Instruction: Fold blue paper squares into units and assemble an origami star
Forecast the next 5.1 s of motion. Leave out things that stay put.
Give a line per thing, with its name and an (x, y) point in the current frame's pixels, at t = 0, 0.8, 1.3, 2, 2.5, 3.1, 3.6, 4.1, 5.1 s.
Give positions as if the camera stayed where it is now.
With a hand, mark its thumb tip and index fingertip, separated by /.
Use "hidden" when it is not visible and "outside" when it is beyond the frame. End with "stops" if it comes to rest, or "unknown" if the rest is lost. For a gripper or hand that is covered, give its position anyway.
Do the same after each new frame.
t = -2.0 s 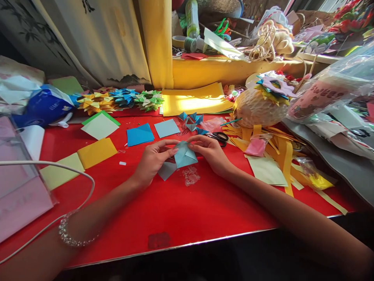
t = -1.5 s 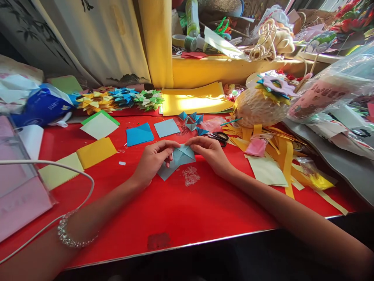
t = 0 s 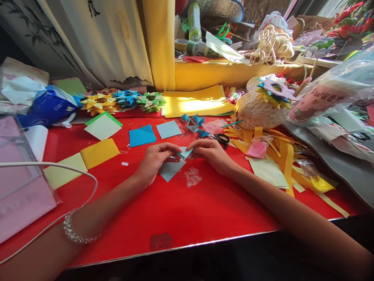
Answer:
light blue origami unit: (184, 153) (186, 153) (184, 152) (182, 154) (181, 160) (183, 149) (186, 148) stops
left hand: (178, 150)/(181, 150) (184, 152)/(179, 147) (180, 150)/(180, 146) (184, 152)/(182, 158) (183, 152)/(183, 156) (180, 149)/(182, 145) (180, 148)/(184, 143) (180, 149)/(184, 148) (178, 151)/(184, 150)
right hand: (193, 150)/(188, 150) (184, 159)/(182, 159) (188, 152)/(188, 155) (186, 153)/(188, 158) (184, 160)/(185, 162) (191, 148)/(191, 146) (193, 146)/(192, 144) (193, 147)/(190, 145) (192, 146)/(186, 145)

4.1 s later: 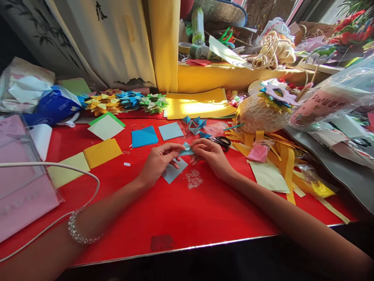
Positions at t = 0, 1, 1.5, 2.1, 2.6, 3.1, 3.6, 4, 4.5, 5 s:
light blue origami unit: (187, 149) (188, 150) (188, 151) (187, 154) (186, 151) (184, 156) (185, 155) (179, 153) (182, 158) (183, 156)
left hand: (182, 150)/(185, 149) (180, 153)/(186, 151) (180, 154)/(188, 153) (185, 152)/(182, 146) (189, 157)/(184, 149) (183, 151)/(182, 155) (189, 160)/(194, 150) (186, 154)/(186, 153) (184, 151)/(183, 159) (181, 150)/(179, 162)
right hand: (195, 148)/(192, 147) (194, 147)/(188, 146) (192, 150)/(189, 151) (193, 151)/(190, 143) (190, 154)/(189, 158) (187, 157)/(184, 165) (190, 156)/(187, 162) (188, 158)/(182, 154) (184, 161)/(187, 170) (183, 162)/(188, 168)

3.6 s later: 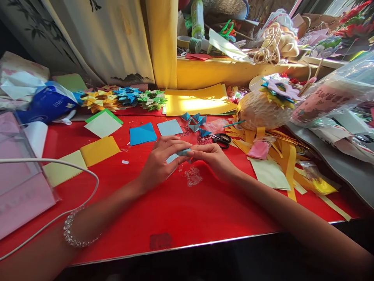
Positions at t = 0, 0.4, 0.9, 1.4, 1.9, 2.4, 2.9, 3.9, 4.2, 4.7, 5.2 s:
light blue origami unit: (183, 152) (177, 150) (181, 155) (182, 154) (183, 157) (180, 163) (182, 158) (180, 153) (180, 160) (183, 157) (191, 141)
left hand: (188, 158)/(193, 147) (185, 152)/(185, 151) (183, 149)/(182, 156) (179, 147)/(178, 160) (183, 150)/(183, 156) (184, 153)/(179, 163) (177, 153)/(179, 161) (184, 152)/(179, 160) (182, 155)/(178, 163) (177, 154)/(187, 156) (169, 144)/(174, 141)
right hand: (189, 153)/(186, 160) (187, 156)/(181, 151) (183, 159)/(186, 168) (182, 160)/(187, 166) (185, 155)/(184, 165) (182, 164)/(186, 173) (183, 162)/(186, 169) (182, 161)/(184, 167) (181, 164)/(183, 171) (183, 162)/(184, 169) (193, 142)/(196, 153)

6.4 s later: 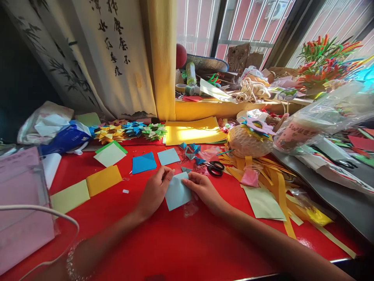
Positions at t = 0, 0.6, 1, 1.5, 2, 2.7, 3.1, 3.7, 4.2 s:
light blue paper square: (178, 191) (191, 164) (181, 173) (175, 174) (177, 175) (176, 178) (176, 178) (177, 180) (176, 183)
left hand: (173, 171)/(173, 177) (175, 179)/(181, 177) (174, 184)/(181, 176) (172, 179)/(174, 182) (179, 182)/(174, 171) (177, 181)/(175, 171) (177, 180)/(176, 173) (178, 183)/(178, 180) (180, 185)/(179, 180)
right hand: (184, 178)/(189, 185) (198, 162)/(200, 164) (189, 171)/(187, 172) (187, 176)/(180, 181) (186, 176)/(184, 178) (185, 178)/(183, 181) (185, 178)/(181, 181) (189, 174)/(187, 176) (187, 177)/(186, 184)

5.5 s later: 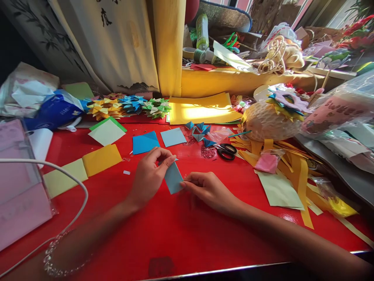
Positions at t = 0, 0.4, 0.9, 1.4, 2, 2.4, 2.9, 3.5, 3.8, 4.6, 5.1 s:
light blue paper square: (174, 177) (174, 178) (181, 180) (185, 169) (191, 178) (191, 178) (193, 178) (194, 179) (194, 175) (190, 181) (192, 179)
left hand: (177, 158)/(174, 163) (175, 156)/(173, 161) (180, 159)/(175, 166) (182, 162)/(181, 156) (179, 170)/(183, 167) (181, 180)/(191, 174) (180, 183)/(192, 177) (183, 182)/(193, 176) (183, 177)/(190, 171) (186, 167)/(185, 171) (187, 166)/(185, 173)
right hand: (183, 183)/(182, 191) (183, 184)/(186, 193) (176, 196)/(180, 162) (192, 173)/(184, 161) (193, 165)/(187, 170) (194, 164)/(187, 169) (193, 164)/(191, 171) (194, 164)/(190, 171) (194, 166)/(186, 161) (187, 177)/(183, 156) (188, 173)/(185, 155)

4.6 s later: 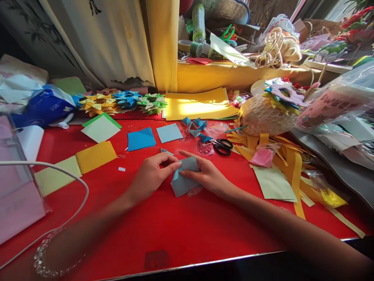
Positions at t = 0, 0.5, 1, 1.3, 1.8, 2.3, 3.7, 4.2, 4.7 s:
light blue paper square: (186, 176) (188, 174) (192, 167) (187, 173) (185, 173) (184, 175) (185, 178) (184, 181) (183, 184)
right hand: (182, 172)/(178, 152) (183, 168)/(180, 150) (187, 160)/(187, 147) (184, 169)/(180, 152) (190, 160)/(180, 154) (191, 162)/(180, 158) (189, 164)/(179, 161) (184, 165)/(187, 176) (184, 165)/(187, 176)

